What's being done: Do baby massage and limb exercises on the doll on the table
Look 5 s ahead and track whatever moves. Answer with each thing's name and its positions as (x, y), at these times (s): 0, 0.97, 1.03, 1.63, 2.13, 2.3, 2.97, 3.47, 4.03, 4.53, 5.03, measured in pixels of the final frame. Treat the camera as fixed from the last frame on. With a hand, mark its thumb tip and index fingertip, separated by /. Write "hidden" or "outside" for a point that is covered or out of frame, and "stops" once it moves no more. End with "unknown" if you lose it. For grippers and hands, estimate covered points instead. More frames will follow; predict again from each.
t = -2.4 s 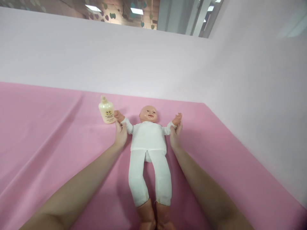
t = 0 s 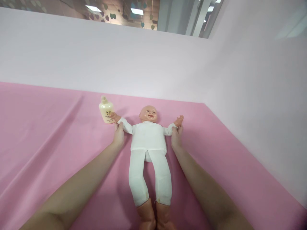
left hand: (121, 122)/(121, 119) (128, 123)/(126, 116) (130, 123)/(128, 116) (140, 131)/(139, 121) (137, 127)/(136, 120) (129, 122)/(125, 116) (127, 121)/(122, 115) (137, 127)/(137, 118) (138, 129)/(141, 122) (131, 123)/(128, 115) (123, 121)/(120, 116)
right hand: (173, 127)/(179, 119) (168, 127)/(172, 119) (166, 128)/(170, 119) (164, 134)/(158, 124) (164, 131)/(163, 121) (166, 128)/(171, 118) (170, 126)/(177, 118) (163, 129)/(164, 120) (163, 132)/(158, 123) (166, 127)/(171, 117) (172, 126)/(179, 119)

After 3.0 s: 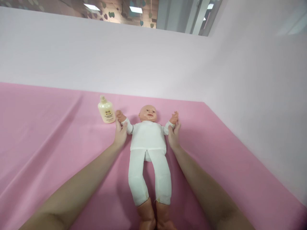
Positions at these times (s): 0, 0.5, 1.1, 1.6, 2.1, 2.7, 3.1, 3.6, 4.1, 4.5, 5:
left hand: (126, 121)/(121, 114) (137, 127)/(136, 117) (138, 129)/(140, 121) (131, 123)/(127, 114) (122, 121)/(120, 115) (129, 122)/(125, 115) (137, 126)/(136, 117) (138, 129)/(140, 120) unknown
right hand: (169, 125)/(176, 117) (163, 128)/(163, 119) (163, 132)/(157, 122) (166, 126)/(170, 117) (171, 125)/(179, 118) (168, 126)/(176, 117) (163, 129)/(163, 119) (163, 131)/(159, 120) (167, 125)/(174, 116) (169, 125)/(178, 118) (165, 123)/(172, 115)

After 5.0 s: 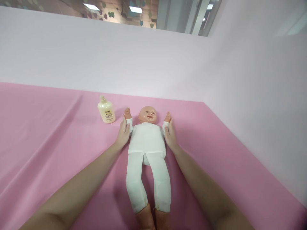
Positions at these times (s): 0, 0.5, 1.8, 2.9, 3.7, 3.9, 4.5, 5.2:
left hand: (130, 122)/(124, 113) (131, 125)/(131, 118) (140, 140)/(141, 136) (134, 127)/(134, 120) (137, 130)/(131, 118) (141, 139)/(140, 132) (137, 130)/(137, 124) (131, 124)/(131, 120)
right hand: (165, 125)/(171, 116) (164, 127)/(165, 118) (154, 143)/(154, 138) (164, 128)/(166, 118) (162, 130)/(168, 119) (157, 137)/(159, 133) (160, 131)/(164, 121) (164, 128)/(165, 120)

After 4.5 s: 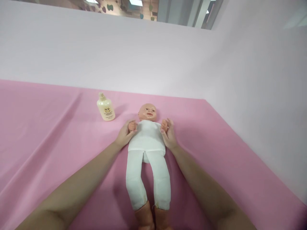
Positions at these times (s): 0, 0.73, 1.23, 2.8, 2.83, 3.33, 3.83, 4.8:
left hand: (137, 128)/(136, 122) (131, 122)/(131, 117) (133, 125)/(131, 119) (133, 122)/(127, 111) (133, 123)/(127, 111) (133, 124)/(130, 117) (132, 125)/(129, 114) (140, 133)/(139, 129)
right hand: (161, 129)/(165, 118) (164, 125)/(166, 117) (164, 126)/(166, 117) (165, 124)/(171, 114) (166, 124)/(172, 113) unknown

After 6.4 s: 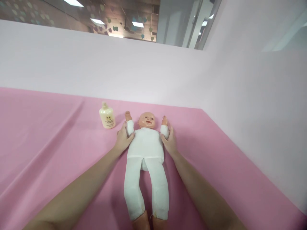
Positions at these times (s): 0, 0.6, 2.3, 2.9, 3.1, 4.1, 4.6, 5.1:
left hand: (134, 132)/(128, 121) (140, 144)/(139, 138) (134, 133)/(129, 121) (141, 142)/(139, 137) (140, 142)/(139, 137) (132, 133)/(132, 127) (133, 132)/(131, 126) unknown
right hand: (162, 133)/(169, 123) (155, 145)/(155, 142) (162, 134)/(169, 123) (154, 142)/(154, 140) (154, 142)/(154, 140) (163, 135)/(165, 124) (163, 135)/(166, 124) (160, 135)/(166, 125)

